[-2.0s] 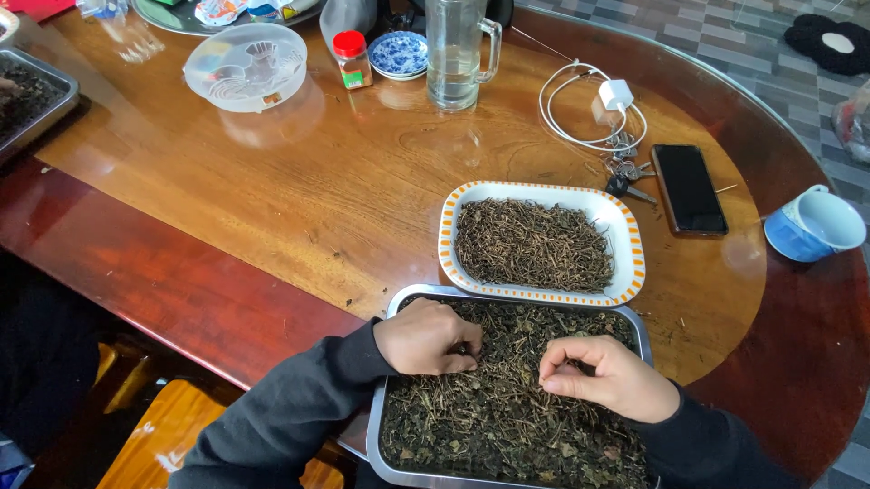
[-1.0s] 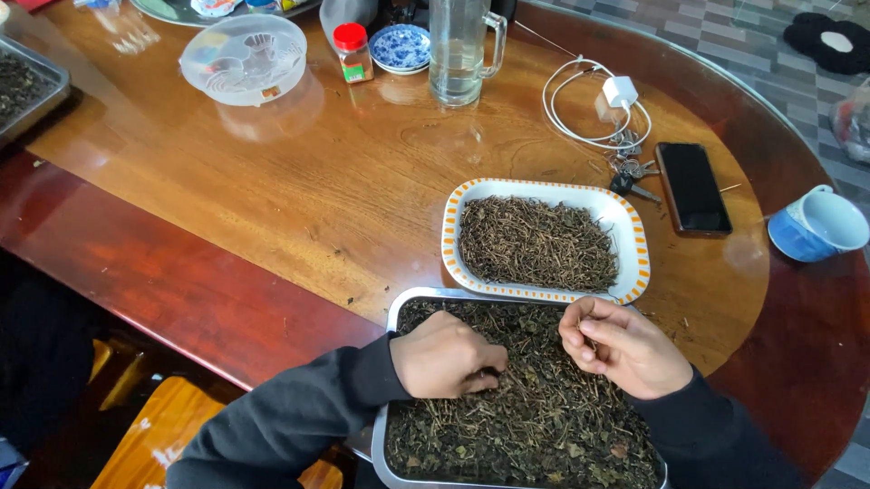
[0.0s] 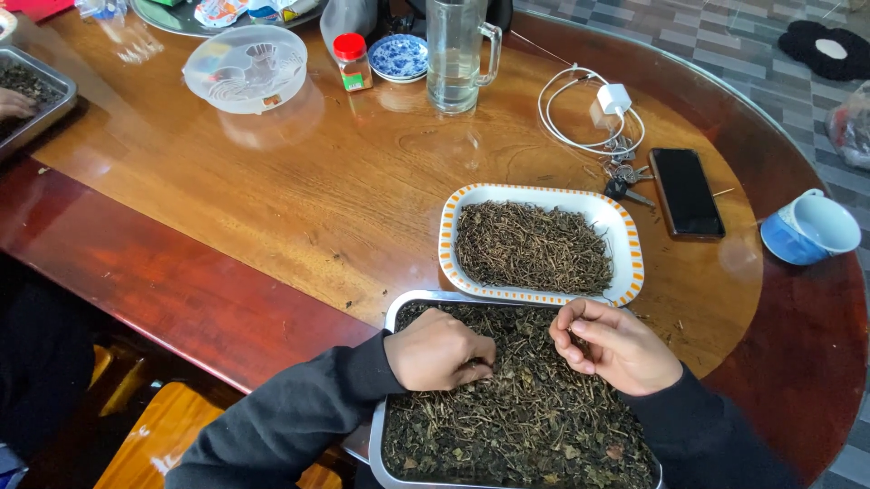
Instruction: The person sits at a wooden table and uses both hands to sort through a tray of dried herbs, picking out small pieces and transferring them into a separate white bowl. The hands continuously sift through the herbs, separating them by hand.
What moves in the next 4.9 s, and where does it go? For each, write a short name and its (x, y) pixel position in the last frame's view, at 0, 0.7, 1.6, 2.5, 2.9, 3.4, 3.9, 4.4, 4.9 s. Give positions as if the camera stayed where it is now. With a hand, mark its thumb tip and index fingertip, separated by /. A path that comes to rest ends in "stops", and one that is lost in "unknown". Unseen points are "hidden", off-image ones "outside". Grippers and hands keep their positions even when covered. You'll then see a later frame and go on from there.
left hand: (488, 370)/(481, 365) (507, 366)/(509, 371) (478, 301)/(474, 314) (536, 272)/(539, 254) (485, 389)/(475, 344) (499, 291)/(493, 298) (518, 293)/(506, 295) (517, 366)/(505, 339) (505, 356)/(500, 356)
right hand: (572, 329)/(559, 329) (561, 347)/(546, 349) (584, 327)/(566, 328) (585, 340)/(566, 315) (572, 408)/(560, 370) (563, 382)/(556, 367) (571, 370)/(565, 363) (571, 366)/(563, 362) (566, 362)/(557, 357)

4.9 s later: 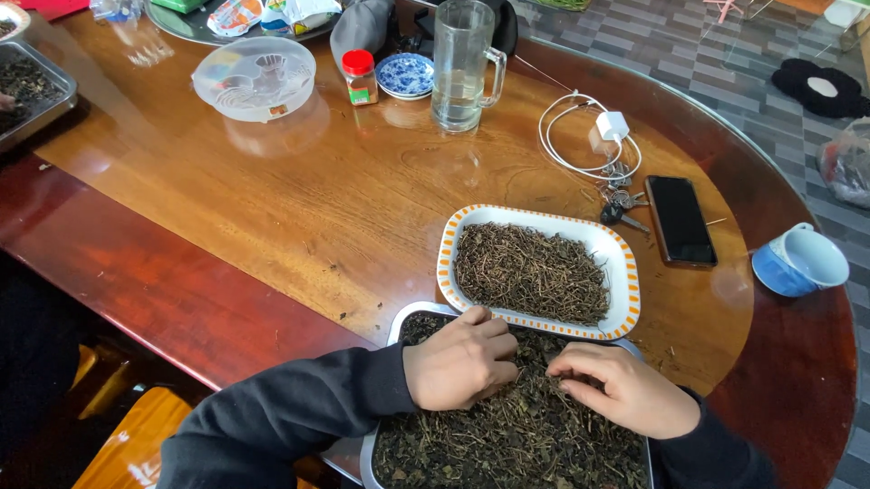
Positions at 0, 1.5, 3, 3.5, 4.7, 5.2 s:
left hand: (498, 377)/(494, 377) (515, 376)/(517, 376) (504, 345)/(518, 358) (513, 321)/(516, 316) (522, 329)/(497, 318) (482, 409)/(482, 405)
right hand: (559, 386)/(551, 380) (566, 379)/(557, 375) (561, 372)/(556, 372) (573, 355)/(565, 349) (591, 395)/(604, 397) (581, 386)/(581, 392)

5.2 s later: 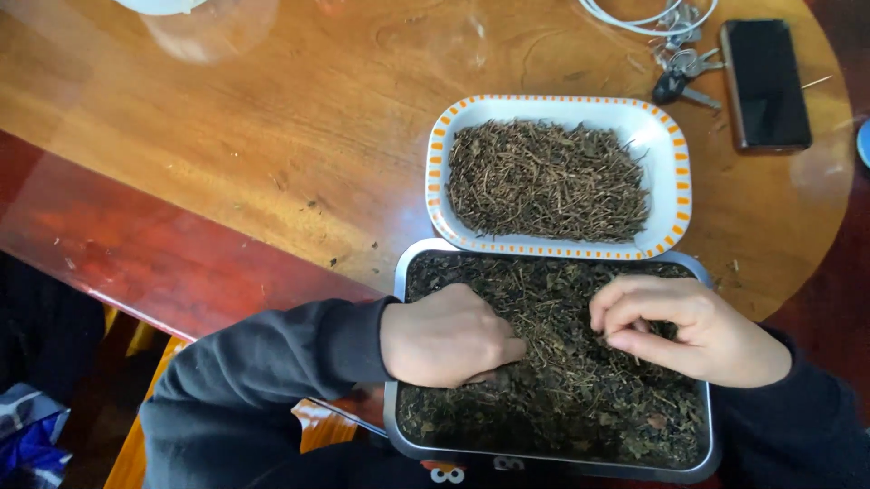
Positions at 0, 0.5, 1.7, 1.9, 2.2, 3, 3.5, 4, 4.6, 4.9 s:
small bunch of dried herb stems: hidden hidden (508, 320) (504, 314) (526, 335) hidden hidden hidden (516, 325) (491, 306)
small bunch of dried herb stems: (642, 330) (659, 330) hidden hidden (630, 324) hidden hidden hidden (651, 301) hidden
left hand: (493, 358)/(493, 354) (509, 319)/(511, 302) (532, 345)/(536, 349) (518, 342)/(528, 341) (543, 352)/(556, 348) (528, 331)/(519, 338) (535, 330)/(521, 336) (530, 327)/(515, 337) (539, 333)/(544, 340) (530, 290)/(536, 310)
right hand: (611, 340)/(611, 344) (618, 335)/(660, 346) (576, 394)/(600, 397) (585, 379)/(588, 377) (609, 335)/(603, 343) (580, 332)/(582, 315) (578, 333)/(581, 323) (583, 322)/(593, 329) (635, 281)/(618, 281) (599, 335)/(595, 334)

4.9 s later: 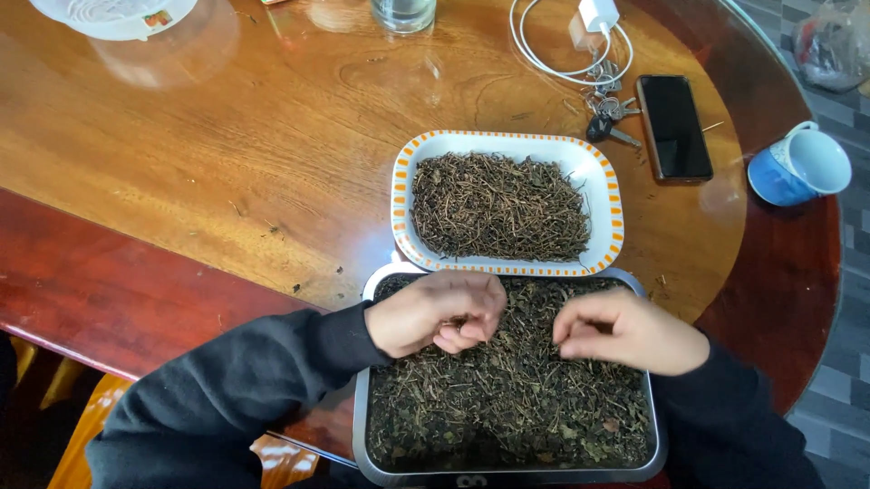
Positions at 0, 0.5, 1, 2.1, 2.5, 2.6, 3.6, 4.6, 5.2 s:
small bunch of dried herb stems: hidden hidden hidden (578, 333) (597, 301) (601, 286) hidden (597, 310) (593, 319)
left hand: (495, 305)/(500, 324) (495, 310)/(501, 314) (437, 382)/(439, 371) (492, 389)/(473, 350) (485, 361)/(476, 366) (491, 363)/(498, 361) (472, 304)/(479, 314) (477, 344)/(483, 340) (482, 311)/(483, 315)
right hand: (556, 346)/(553, 345) (558, 361)/(571, 362) (557, 378)/(561, 376) (557, 347)/(563, 353) (594, 308)/(579, 317) (607, 292)/(587, 296) (556, 356)/(557, 359) (590, 329)/(585, 322) (567, 357)/(582, 359)

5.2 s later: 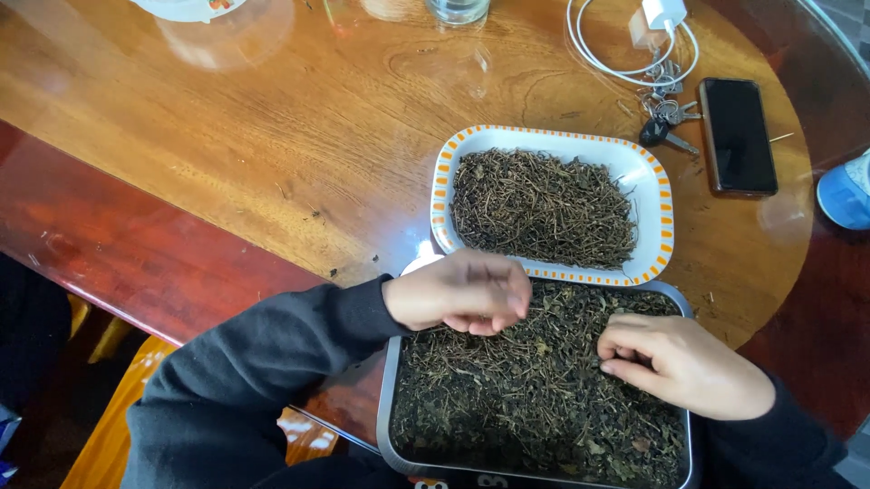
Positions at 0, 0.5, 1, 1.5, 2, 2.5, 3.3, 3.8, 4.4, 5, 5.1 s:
small bunch of dried herb stems: (481, 316) (492, 315) (502, 314) (503, 308) (470, 305) (473, 318) (499, 327) (482, 307) (483, 325) hidden hidden
small bunch of dried herb stems: (633, 329) (629, 336) (657, 329) (653, 334) (627, 344) (630, 343) (635, 342) (624, 341) (612, 340) (614, 341) (617, 354)
left hand: (519, 310)/(519, 315) (509, 335)/(496, 344) (525, 338)/(522, 342) (529, 326)/(515, 336) (490, 282)/(493, 286) (525, 299)/(530, 309) (537, 355)/(544, 348) (521, 292)/(521, 304) (533, 310)/(526, 338) (488, 367)/(490, 350) (484, 353)/(481, 349)
right hand: (599, 366)/(615, 369) (618, 349)/(631, 367) (651, 348)/(639, 353) (647, 354)/(631, 359) (622, 369)/(604, 357) (560, 376)/(569, 376) (630, 362)/(621, 360) (562, 388)/(549, 371) (612, 339)/(608, 353) (602, 363)/(589, 363) (591, 380)/(575, 368)

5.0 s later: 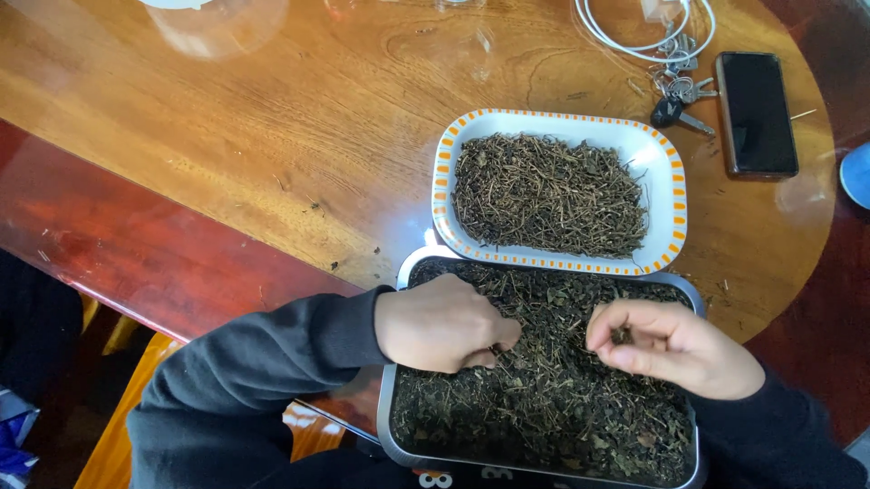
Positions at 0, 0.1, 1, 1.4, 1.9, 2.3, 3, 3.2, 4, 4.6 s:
small bunch of dried herb stems: hidden hidden (500, 323) (501, 297) (504, 263) (539, 194) hidden hidden hidden hidden
small bunch of dried herb stems: (621, 334) (625, 347) (604, 368) (651, 296) hidden hidden hidden hidden hidden hidden
left hand: (491, 360)/(492, 342) (487, 345)/(483, 342) (527, 359)/(520, 355) (536, 324)/(509, 334) (545, 289)/(526, 290) (565, 218)/(573, 200) (496, 334)/(490, 318) (535, 326)/(525, 312) (542, 371)/(560, 352) (538, 328)/(528, 326)
right hand: (609, 357)/(595, 356) (597, 373)/(580, 361) (565, 377)/(560, 375) (632, 274)/(606, 278) (665, 267)/(639, 235) (669, 283)/(642, 260) (651, 342)/(641, 309) (657, 335)/(647, 314) (588, 357)/(578, 346) (605, 394)/(612, 382)

